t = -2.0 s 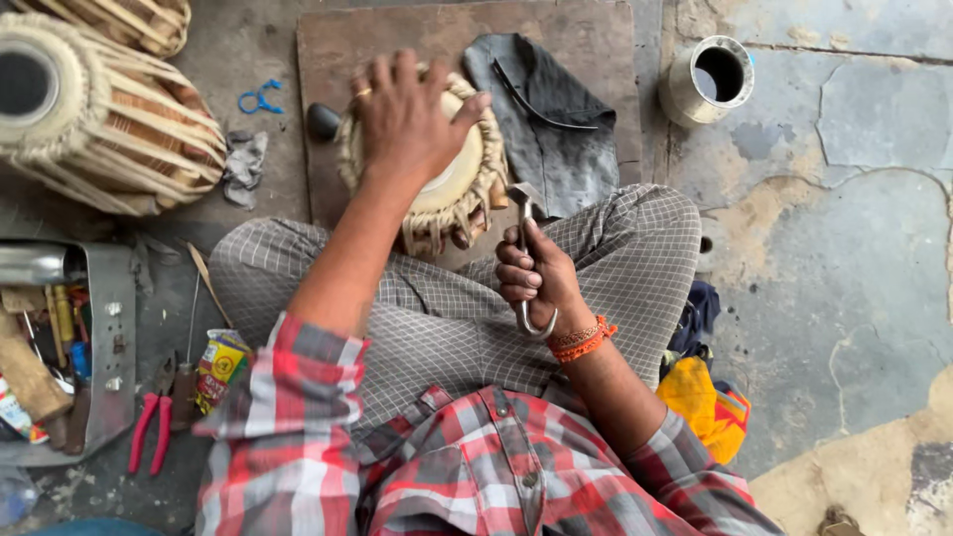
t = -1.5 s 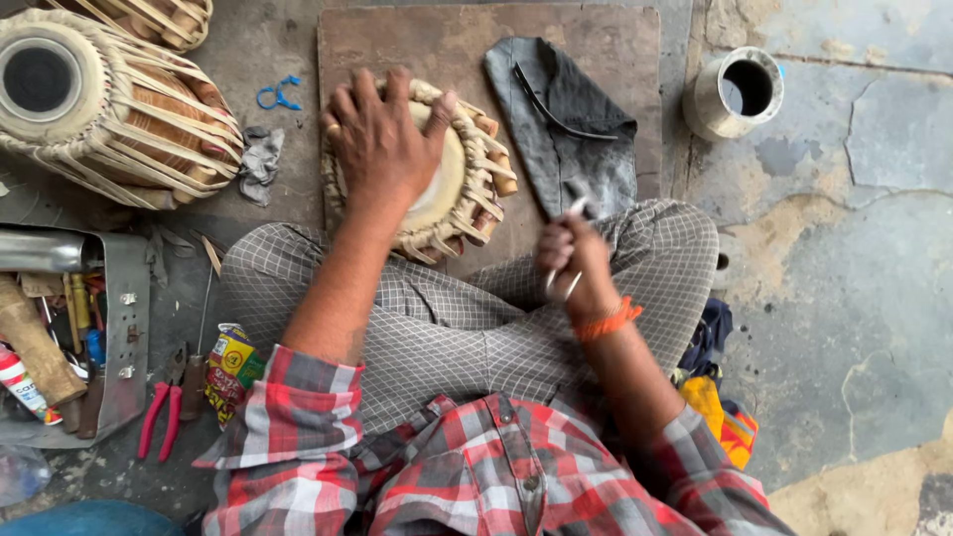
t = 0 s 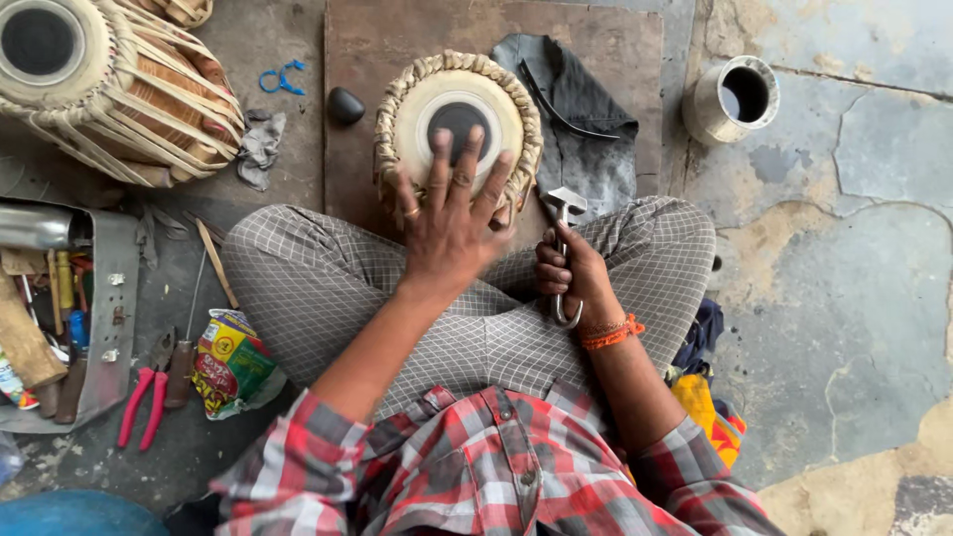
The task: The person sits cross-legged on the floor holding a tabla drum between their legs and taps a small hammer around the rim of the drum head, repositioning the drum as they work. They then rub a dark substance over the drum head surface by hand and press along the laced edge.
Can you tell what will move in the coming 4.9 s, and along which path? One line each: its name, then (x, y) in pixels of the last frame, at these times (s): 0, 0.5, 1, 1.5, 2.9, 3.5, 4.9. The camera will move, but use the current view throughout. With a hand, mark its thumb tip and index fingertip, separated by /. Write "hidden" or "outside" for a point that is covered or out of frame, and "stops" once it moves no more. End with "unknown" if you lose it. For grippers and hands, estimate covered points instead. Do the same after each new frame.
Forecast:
small wooden tabla drum: (457, 146) (436, 157) (422, 166) (472, 155) (476, 145) (439, 161) (483, 143)
small steel hammer with hooked handle: (561, 253) (549, 255) (553, 240) (590, 218) (584, 245) (532, 227) (580, 248)
left hand: (521, 231)/(499, 152) (487, 91)/(437, 53) (443, 101)/(395, 71) (545, 87)/(499, 55) (559, 181)/(527, 90) (475, 88)/(412, 55) (494, 241)/(441, 156)
right hand: (563, 225)/(553, 239) (560, 222)/(545, 238) (553, 211)/(555, 234) (587, 195)/(584, 213) (582, 213)/(570, 230) (534, 207)/(542, 229) (570, 219)/(571, 236)

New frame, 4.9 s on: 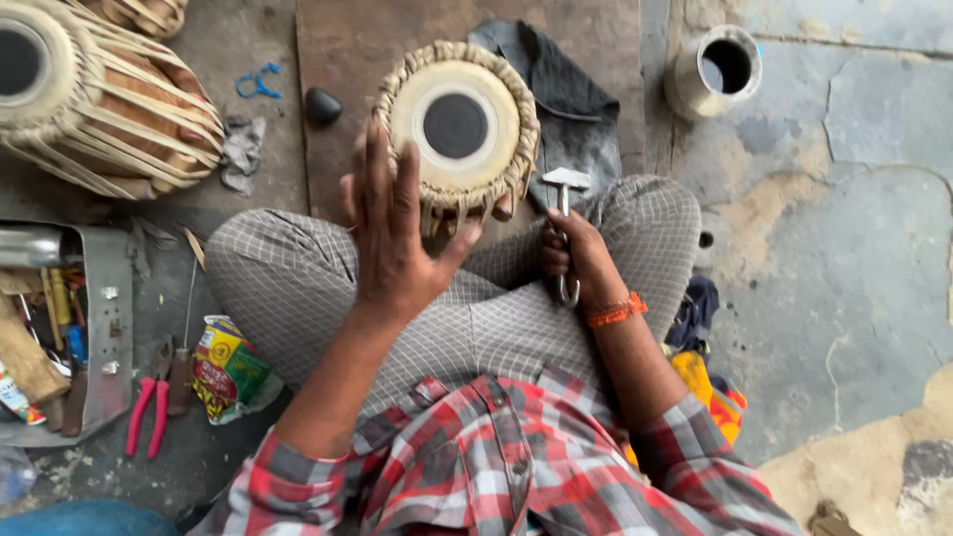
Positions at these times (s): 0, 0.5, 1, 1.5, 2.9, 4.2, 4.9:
small wooden tabla drum: (454, 138) (454, 138) (420, 152) (452, 142) (457, 137) (425, 158) (459, 144)
small steel hammer with hooked handle: (564, 234) (576, 236) (612, 192) (556, 227) (555, 233) (591, 192) (571, 191)
left hand: (473, 233)/(411, 152) (539, 196)/(503, 102) (458, 83)/(400, 48) (510, 62)/(449, 26) (510, 227)/(451, 151) (447, 93)/(397, 64) (545, 90)/(504, 47)
right hand: (552, 206)/(555, 223) (583, 206)/(554, 208) (595, 172)/(581, 180) (546, 204)/(549, 216) (543, 205)/(554, 228) (580, 170)/(578, 187) (547, 170)/(552, 171)

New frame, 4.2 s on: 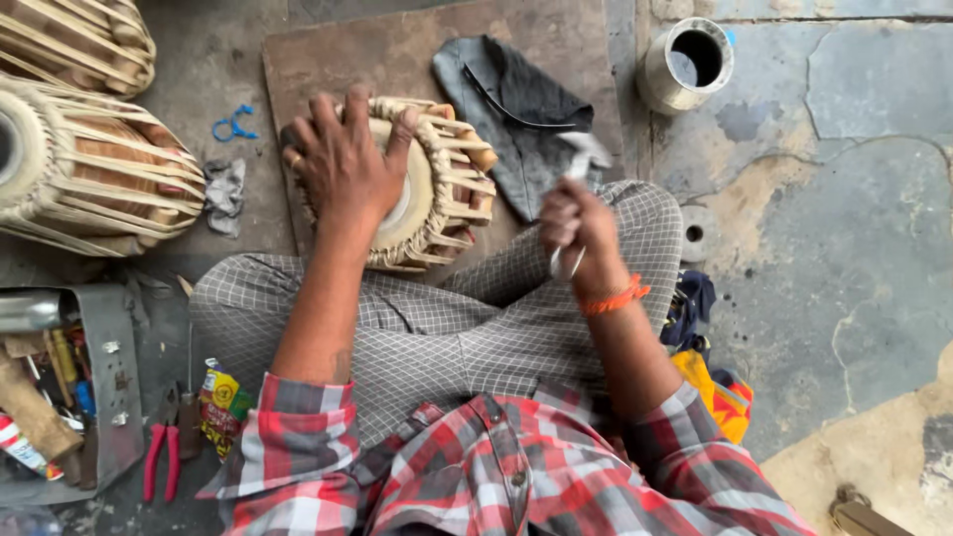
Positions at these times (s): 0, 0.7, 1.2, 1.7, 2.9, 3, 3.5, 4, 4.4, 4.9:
small wooden tabla drum: (399, 185) (430, 170) (426, 163) (428, 158) (428, 158) (428, 158) (422, 160) stops
small steel hammer with hooked handle: (570, 201) (549, 201) (546, 198) (543, 197) (545, 198) (545, 199) (542, 197) (545, 199) (543, 197) (565, 166)
left hand: (413, 119)/(362, 94) (509, 107)/(465, 67) (486, 88)/(435, 57) (487, 246)/(447, 169) (491, 226)/(420, 159) (495, 225)/(447, 154) (473, 223)/(449, 152) (447, 235)/(443, 160) (444, 243)/(439, 164) (443, 239)/(440, 169)
right hand: (556, 180)/(556, 197) (524, 183)/(529, 183) (522, 183)/(524, 183) (523, 186)/(522, 187) (522, 188)/(523, 185) (522, 189)/(522, 185) (520, 191)/(520, 185) (523, 189)/(526, 189) (523, 190)/(525, 191) (552, 154)/(554, 152)

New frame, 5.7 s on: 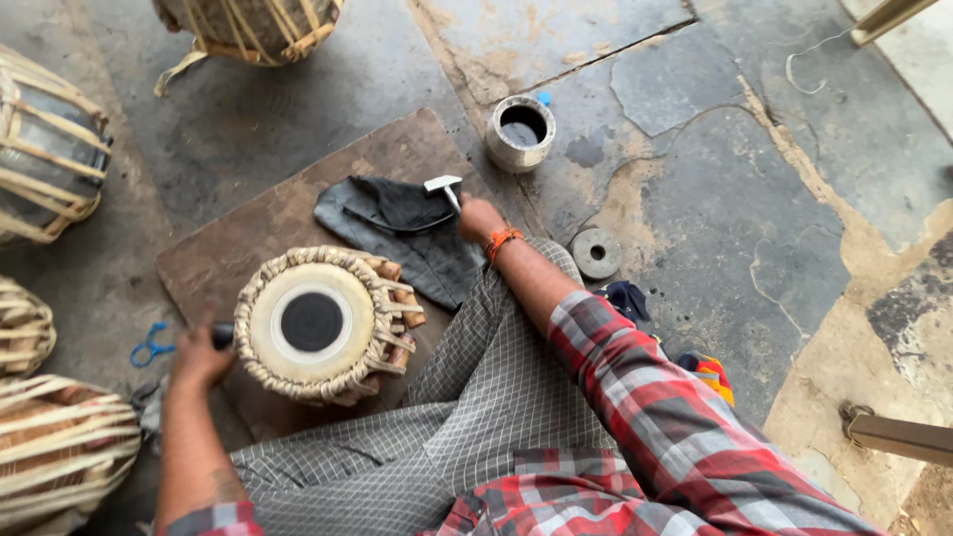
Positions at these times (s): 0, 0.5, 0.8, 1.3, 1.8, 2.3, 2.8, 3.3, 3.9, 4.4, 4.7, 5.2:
smooth black polishing stone: (220, 335) (190, 329) (171, 325) (203, 533) (174, 500) (398, 341) (314, 297) hidden hidden hidden hidden hidden
left hand: (255, 323)/(217, 274) (237, 298)/(210, 288) (212, 305)/(174, 290) (218, 499)/(196, 518) (208, 478)/(188, 487) (252, 282)/(231, 274) (259, 281)/(265, 257) (247, 284)/(265, 269) (243, 277)/(257, 263) (271, 281)/(274, 251) (268, 284)/(270, 252) (278, 291)/(272, 257)
right hand: (454, 203)/(450, 190) (448, 205)/(450, 190) (441, 203)/(443, 191) (444, 208)/(447, 193) (438, 292)/(425, 282) (382, 379)/(380, 342) (302, 313)/(283, 284) (275, 332)/(244, 308) (275, 339)/(251, 327) (281, 324)/(277, 306) (292, 335)/(281, 318) (285, 373)/(277, 353)

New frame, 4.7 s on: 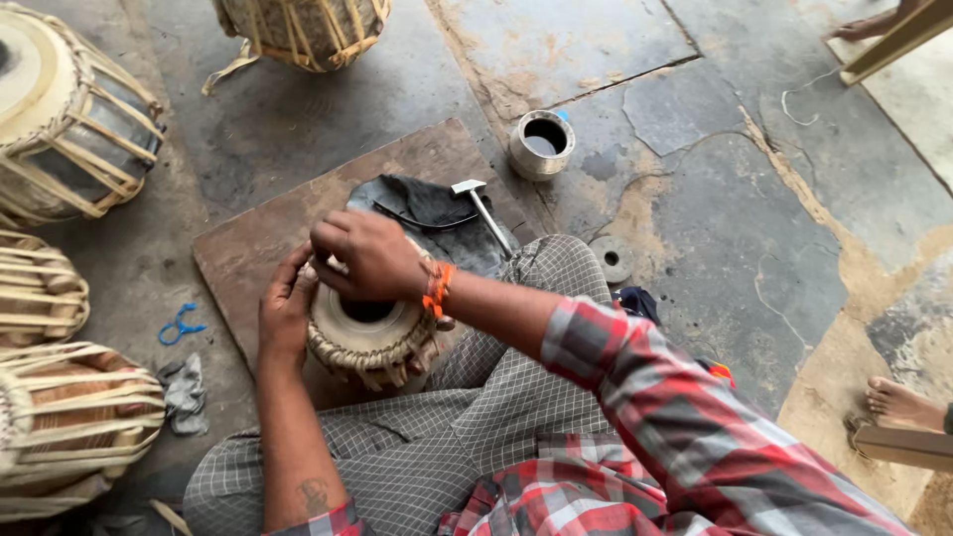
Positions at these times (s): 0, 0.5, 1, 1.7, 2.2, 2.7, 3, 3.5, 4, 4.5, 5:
left hand: (311, 262)/(313, 235) (319, 270)/(313, 239) (303, 301)/(283, 280) (289, 308)/(284, 285) (277, 312)/(288, 292) (279, 313)/(283, 294) (284, 315)/(279, 296) (342, 297)/(330, 277) (337, 256)/(328, 254) (370, 268)/(354, 260) (369, 260)/(365, 265)
right hand: (331, 311)/(323, 293) (324, 345)/(319, 324) (320, 324)/(310, 301) (315, 330)/(302, 312) (324, 350)/(312, 335) (299, 371)/(289, 345) (288, 355)/(273, 324) (345, 285)/(334, 244) (386, 265)/(365, 238) (406, 354)/(400, 258) (412, 375)/(399, 263)

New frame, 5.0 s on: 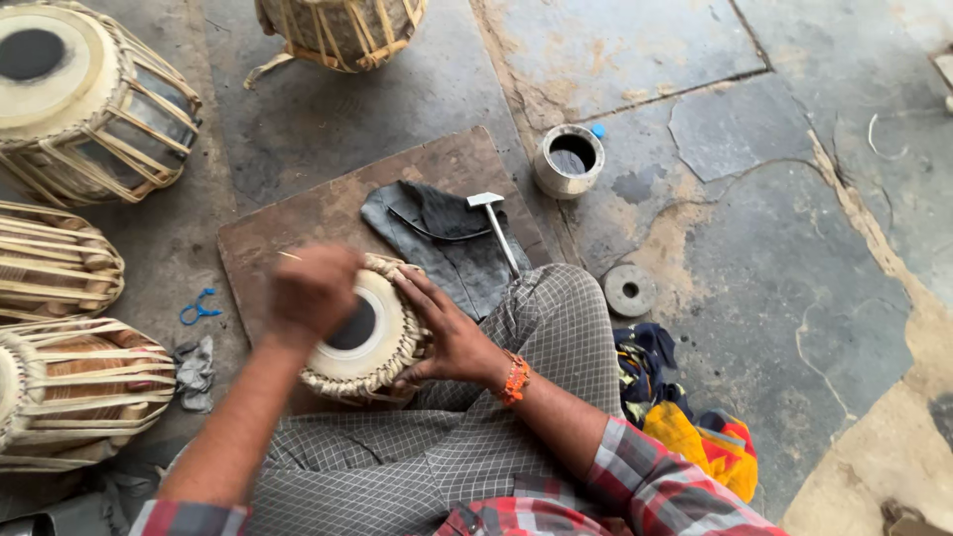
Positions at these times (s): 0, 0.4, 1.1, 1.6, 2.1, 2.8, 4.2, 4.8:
left hand: (369, 271)/(366, 274) (382, 276)/(373, 281) (397, 292)/(385, 295) (377, 275)/(367, 274) (404, 294)/(394, 289) (390, 276)/(372, 271) (414, 277)/(408, 280) (409, 284)/(411, 277)
right hand: (400, 391)/(399, 276) (405, 386)/(399, 278) (408, 380)/(401, 278) (406, 379)/(402, 273) (407, 380)/(402, 274) (408, 379)/(405, 275) (438, 356)/(419, 265) (431, 365)/(417, 270)

